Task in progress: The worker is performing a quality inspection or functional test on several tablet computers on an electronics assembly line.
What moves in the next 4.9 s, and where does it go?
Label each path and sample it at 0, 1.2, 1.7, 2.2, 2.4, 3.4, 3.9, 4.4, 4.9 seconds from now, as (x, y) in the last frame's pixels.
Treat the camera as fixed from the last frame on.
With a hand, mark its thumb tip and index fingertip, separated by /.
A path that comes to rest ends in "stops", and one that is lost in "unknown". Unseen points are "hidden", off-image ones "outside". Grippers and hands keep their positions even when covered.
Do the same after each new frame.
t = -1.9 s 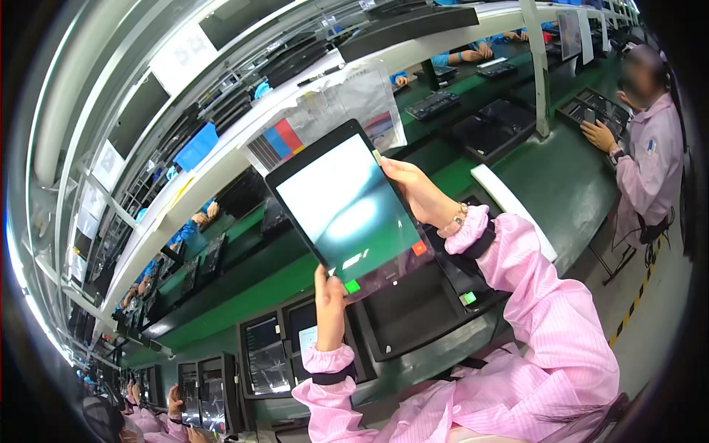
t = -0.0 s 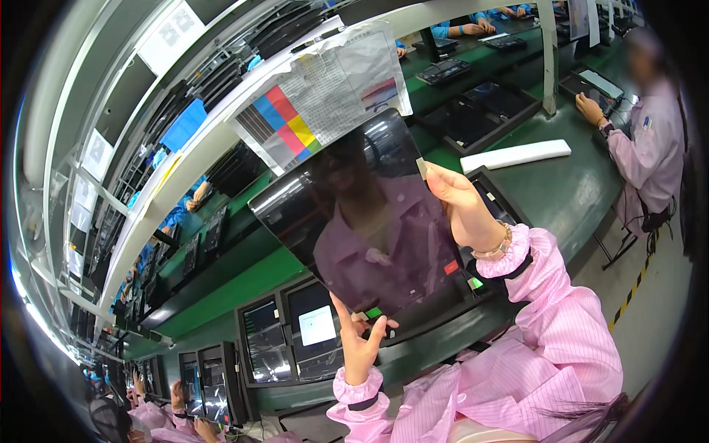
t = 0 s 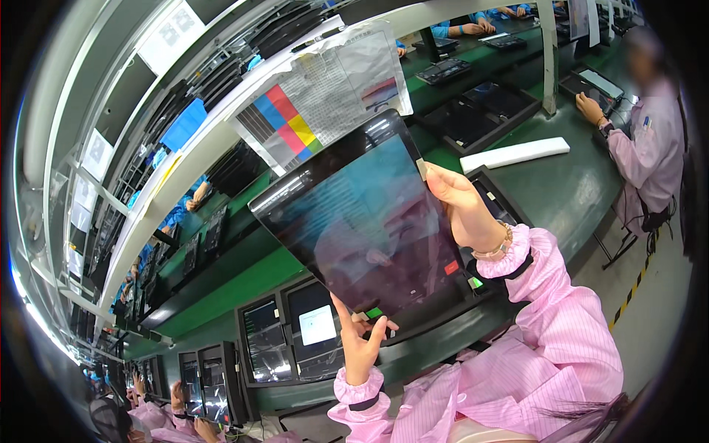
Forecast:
black tablet: (357, 216) (347, 261) (342, 268) (350, 260) (353, 258) (385, 283) (409, 277) (414, 296) (414, 296)
black tablet: (493, 216) (493, 216) (493, 216) (493, 216) (493, 216) (493, 216) (493, 216) (509, 209) (474, 257)
left hand: (384, 323)/(331, 295) (379, 332)/(330, 308) (377, 334)/(330, 311) (377, 333)/(331, 310) (377, 333)/(331, 310) (344, 335)/(354, 315) (351, 306)/(367, 302) (391, 301)/(393, 286) (406, 327)/(402, 311)
right hand: (428, 175)/(405, 173) (429, 190)/(396, 188) (426, 195)/(396, 193) (429, 192)/(399, 191) (429, 193)/(400, 190) (420, 220)/(397, 227) (508, 204)/(509, 202) (499, 200)/(492, 210) (491, 205)/(469, 194)

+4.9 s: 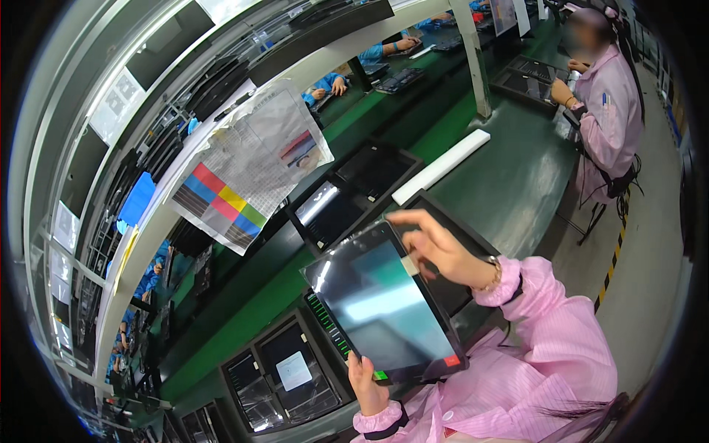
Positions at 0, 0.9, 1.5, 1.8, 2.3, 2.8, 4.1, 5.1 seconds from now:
black tablet: (384, 302) (294, 279) (265, 240) (268, 243) (293, 262) (296, 265) (303, 279) (300, 284)
left hand: (368, 361)/(363, 346) (311, 342)/(299, 327) (302, 309)/(293, 295) (302, 315)/(282, 296) (267, 293)/(255, 281) (348, 347)/(289, 328) (337, 370)/(284, 355) (341, 375)/(289, 357)
right hand: (413, 239)/(391, 232) (334, 223)/(313, 232) (300, 184)/(286, 194) (306, 188)/(290, 200) (340, 207)/(323, 212) (354, 209)/(335, 216) unknown

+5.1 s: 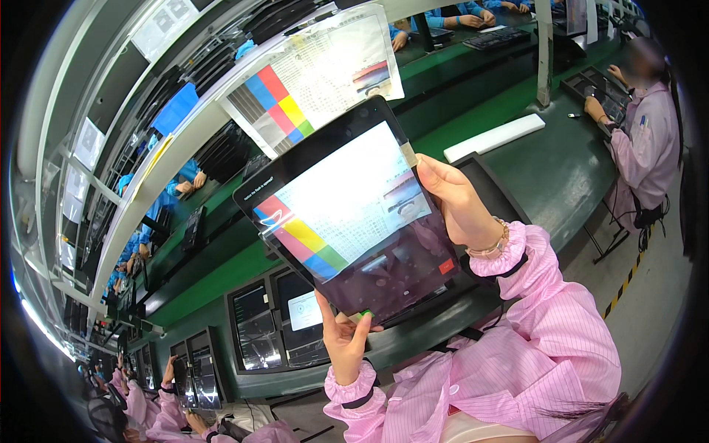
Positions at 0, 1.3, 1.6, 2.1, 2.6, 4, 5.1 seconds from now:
black tablet: (403, 272) (403, 272) (399, 251) (244, 323) (241, 330) stops
black tablet: (350, 210) (463, 225) (482, 220) (331, 294) (294, 305) stops
black two-slot tray: (461, 279) (429, 241) (444, 243) (283, 307) (265, 319) stops
black two-slot tray: hidden (287, 214) (287, 214) (287, 214) (283, 227) (460, 248) (456, 235)
black tablet: hidden (262, 232) (262, 232) (262, 232) (262, 232) (420, 257) (419, 255)
black tablet: hidden (312, 198) (312, 198) (312, 198) (307, 212) (504, 236) (493, 210)
left hand: (367, 320)/(314, 292) (347, 305)/(349, 304) (357, 288)/(370, 290) (218, 340)/(238, 352) (317, 349)/(315, 336) (383, 296)/(368, 273) (413, 309)/(390, 284)
right hand: (422, 164)/(393, 172) (513, 200)/(509, 200) (524, 185)/(516, 195) (380, 267)/(391, 268) (333, 207)/(341, 194) (558, 255)/(556, 222) (506, 163)/(487, 145)

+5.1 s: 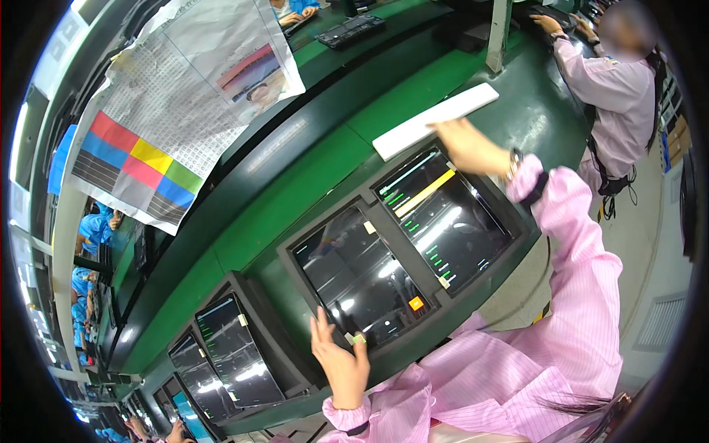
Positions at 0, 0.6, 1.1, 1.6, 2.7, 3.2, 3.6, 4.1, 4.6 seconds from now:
black tablet: (358, 277) (358, 277) (358, 277) (358, 277) (358, 277) (358, 277) (356, 278) (348, 298) (325, 327)
white foam strip: (435, 121) (451, 154) (392, 257) (470, 183) (473, 150) stops
left hand: (361, 344)/(328, 324) (391, 355)/(354, 341) (384, 361)/(360, 349) (465, 320)/(448, 296) (344, 306)/(313, 285) (344, 304)/(311, 285) (355, 356)/(313, 332) (317, 359)/(319, 344) (309, 378)/(305, 364)
right hand: (452, 151)/(427, 132) (460, 178)/(463, 138) (409, 295)/(404, 263) (485, 215)/(481, 187) (436, 208)/(416, 199) (423, 268)/(405, 247) (376, 269)/(400, 274) (387, 288)/(368, 265) (356, 268)/(336, 264)

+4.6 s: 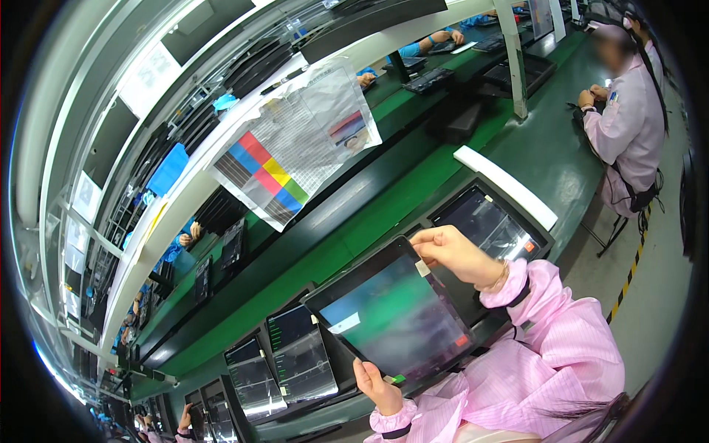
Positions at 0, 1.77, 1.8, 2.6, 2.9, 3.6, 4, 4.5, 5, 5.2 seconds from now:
black tablet: (390, 318) (335, 225) (338, 227) (355, 252) (343, 261) (338, 265) (337, 266) (356, 278) (423, 285) (427, 293)
left hand: (368, 363)/(366, 353) (332, 291)/(308, 278) (327, 289)/(303, 277) (398, 346)/(337, 327) (385, 355)/(326, 337) (378, 357)/(324, 340) (376, 359)/(325, 343) (347, 369)/(330, 339) (391, 320)/(397, 312) (432, 250)/(435, 242)
right hand: (420, 249)/(406, 249) (367, 164)/(362, 177) (372, 167)/(367, 180) (409, 200)/(411, 212) (397, 205)/(400, 220) (393, 208)/(384, 221) (390, 204)/(377, 219) (411, 227)/(404, 240) (494, 180)/(488, 181) (490, 233)/(494, 223)

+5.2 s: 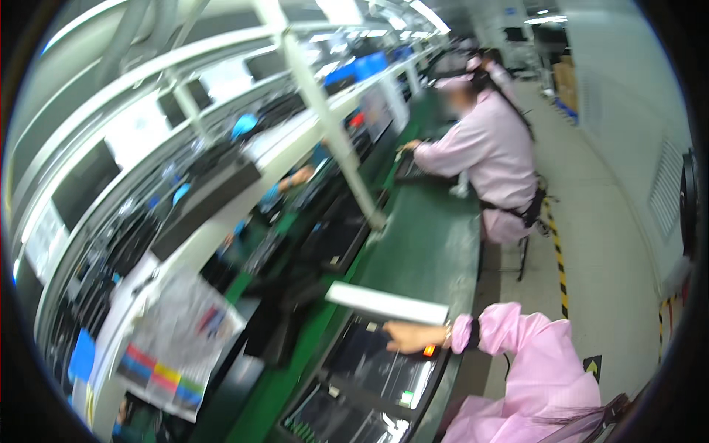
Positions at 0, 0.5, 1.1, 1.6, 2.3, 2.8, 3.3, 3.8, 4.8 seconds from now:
black tablet: (382, 363) (386, 357) (325, 423) outside (219, 413) (213, 401) (211, 424) (207, 433) outside
left hand: (336, 390)/(337, 380) (346, 384)/(336, 371) outside outside outside/(259, 439) (262, 434)/(249, 428) (211, 432)/(204, 424) outside/(222, 442) outside
right hand: (389, 347)/(390, 334) (374, 329)/(377, 336) (348, 386)/(349, 393) (329, 389)/(316, 386) (232, 351)/(226, 361) (223, 339)/(219, 351) (236, 351)/(230, 359) (245, 359)/(238, 365) (252, 383)/(234, 385)

